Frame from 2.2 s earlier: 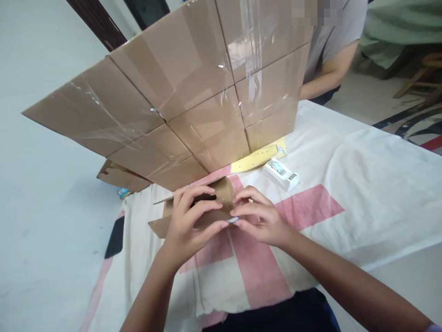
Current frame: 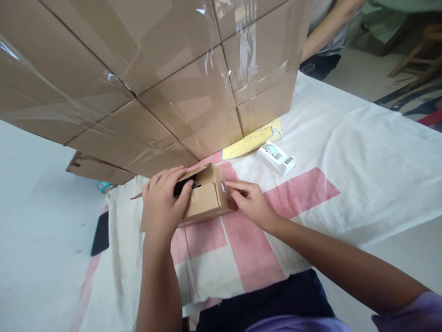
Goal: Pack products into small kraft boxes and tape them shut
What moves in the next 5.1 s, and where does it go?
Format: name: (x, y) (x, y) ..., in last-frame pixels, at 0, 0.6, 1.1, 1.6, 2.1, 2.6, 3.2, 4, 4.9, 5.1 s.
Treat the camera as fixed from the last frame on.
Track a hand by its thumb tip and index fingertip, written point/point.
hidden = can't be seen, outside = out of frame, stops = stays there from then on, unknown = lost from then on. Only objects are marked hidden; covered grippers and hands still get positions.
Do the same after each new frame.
small kraft box: (192, 196) (192, 197) (192, 197) (188, 198) (185, 201) (186, 206) (190, 201) (189, 200) (181, 206) (179, 207)
left hand: (189, 180)/(188, 172) (188, 180)/(188, 172) (174, 182)/(172, 192) (185, 186)/(186, 181) (185, 187)/(188, 185) (182, 189)/(184, 186) (189, 184)/(190, 183) (196, 196)/(198, 187) (212, 207)/(198, 188) (212, 207)/(199, 190)
right hand: (232, 192)/(220, 184) (235, 194)/(223, 197) (235, 189)/(225, 187) (231, 195)/(223, 172) (220, 187)/(207, 154) (212, 189)/(197, 169) (214, 193)/(207, 181) (215, 192)/(209, 182) stops

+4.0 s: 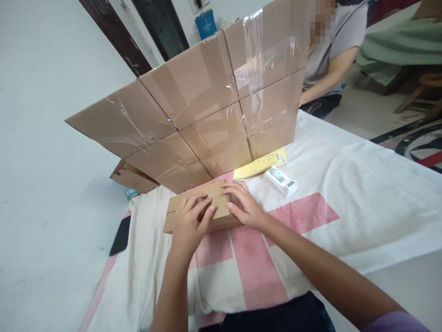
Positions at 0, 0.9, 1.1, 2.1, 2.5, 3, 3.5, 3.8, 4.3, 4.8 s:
small kraft box: (206, 208) (199, 212) (197, 213) (193, 216) stops
left hand: (212, 206)/(213, 199) (223, 217)/(213, 200) stops
right hand: (227, 204)/(222, 195) (228, 206)/(223, 198) (227, 205)/(223, 198) (224, 229)/(224, 197) stops

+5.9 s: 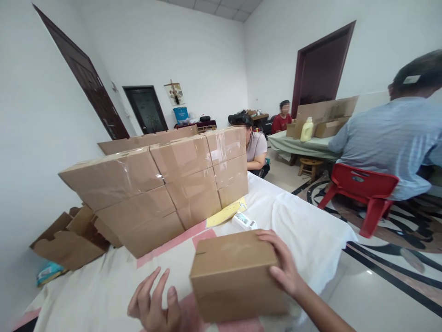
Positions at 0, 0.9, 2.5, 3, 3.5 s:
small kraft box: (238, 275) (268, 190) hidden hidden hidden
small kraft box: (68, 243) (68, 243) (68, 243) (66, 234) (71, 232)
blue snack bag: (50, 273) (50, 273) (50, 273) (48, 263) (37, 257)
left hand: (169, 285)/(167, 271) (178, 277)/(181, 266) unknown
right hand: (272, 269)/(260, 240) (272, 195)/(280, 190) (89, 252)/(95, 239) (90, 256)/(95, 241) (91, 254)/(98, 239)

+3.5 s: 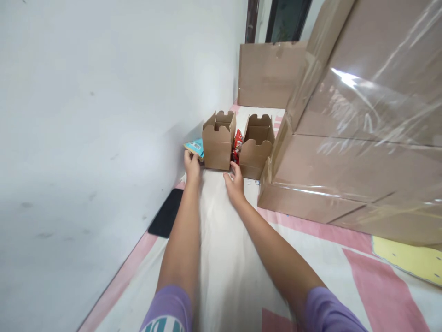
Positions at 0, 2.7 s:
small kraft box: (219, 141) outside
blue snack bag: (195, 148) (412, 294)
left hand: (197, 150)/(197, 151) (338, 263)/(322, 250)
right hand: (225, 173)/(230, 161) outside

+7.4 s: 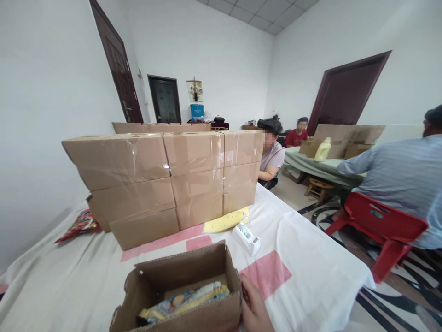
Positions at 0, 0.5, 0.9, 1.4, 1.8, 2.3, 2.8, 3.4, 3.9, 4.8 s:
small kraft box: (181, 295) (185, 288) (188, 297) (186, 292) (188, 289) (188, 292) (191, 293) (190, 295) stops
right hand: (234, 292)/(229, 294) (231, 294)/(228, 294) (241, 291)/(233, 281) (237, 307)/(228, 275) (232, 286)/(231, 268) (233, 286)/(234, 258) (265, 246)/(262, 241) (251, 232)/(253, 239) (247, 235)/(251, 238) (254, 235)/(254, 241)

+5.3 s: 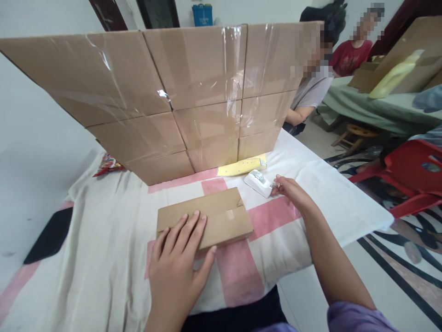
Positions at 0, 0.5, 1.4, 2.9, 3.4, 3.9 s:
right hand: (273, 174)/(274, 187) (271, 180)/(273, 190) (268, 186)/(277, 194) (272, 185)/(276, 192) (269, 186)/(277, 195) (272, 189)/(277, 194)

